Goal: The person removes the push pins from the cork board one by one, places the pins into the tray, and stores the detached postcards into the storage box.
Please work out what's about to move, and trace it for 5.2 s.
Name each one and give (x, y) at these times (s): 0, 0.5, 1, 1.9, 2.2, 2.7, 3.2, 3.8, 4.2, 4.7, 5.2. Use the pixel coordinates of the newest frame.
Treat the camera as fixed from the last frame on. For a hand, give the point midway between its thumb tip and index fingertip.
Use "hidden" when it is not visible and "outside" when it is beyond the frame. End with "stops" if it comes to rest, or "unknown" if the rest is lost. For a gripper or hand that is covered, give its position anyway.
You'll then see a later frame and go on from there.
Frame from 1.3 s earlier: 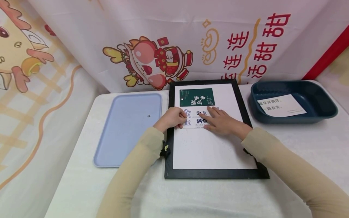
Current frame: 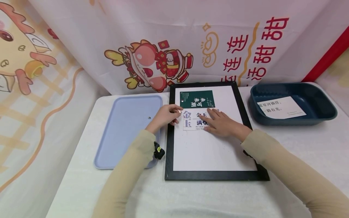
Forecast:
metal push pin: (179, 111) (165, 109) (151, 111) (147, 115) stops
left hand: (179, 112) (164, 108) (149, 109) (145, 114) (145, 114) (145, 111) (157, 107) (171, 111) (173, 112) stops

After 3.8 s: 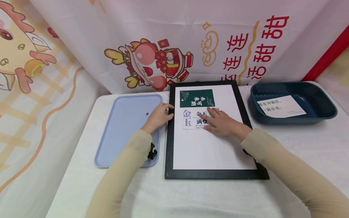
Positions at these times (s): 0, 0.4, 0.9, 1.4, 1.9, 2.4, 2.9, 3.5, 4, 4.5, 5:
white postcard with blue Chinese characters: (201, 119) (201, 119) (201, 119) (202, 120) (203, 121) (204, 121) (204, 121) (207, 112) (217, 103) (241, 93) (267, 90)

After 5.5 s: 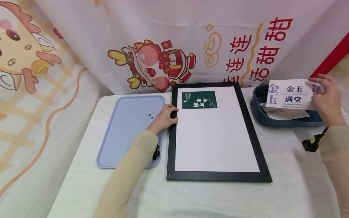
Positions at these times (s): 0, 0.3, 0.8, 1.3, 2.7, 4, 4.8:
white postcard with blue Chinese characters: (294, 94) (290, 102) (285, 108) (282, 108) (278, 110) stops
right hand: (312, 86) (302, 93) (289, 102) (289, 104) (247, 79) (202, 103) (202, 102)

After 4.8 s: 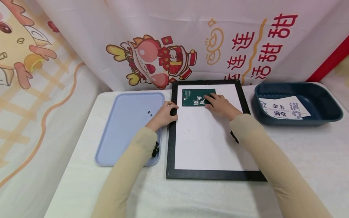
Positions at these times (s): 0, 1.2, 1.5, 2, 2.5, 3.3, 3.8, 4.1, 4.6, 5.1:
left hand: (176, 111) (180, 99) (179, 99) (181, 98) stops

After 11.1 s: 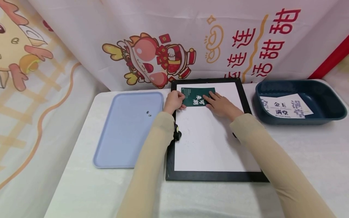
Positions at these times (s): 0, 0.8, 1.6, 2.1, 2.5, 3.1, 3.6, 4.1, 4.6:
metal push pin: (183, 99) (183, 99) (184, 99) (184, 100) (175, 96) (155, 101) (149, 108) stops
left hand: (182, 97) (181, 97) (182, 97) (182, 97) (173, 94) (153, 99) (148, 105) stops

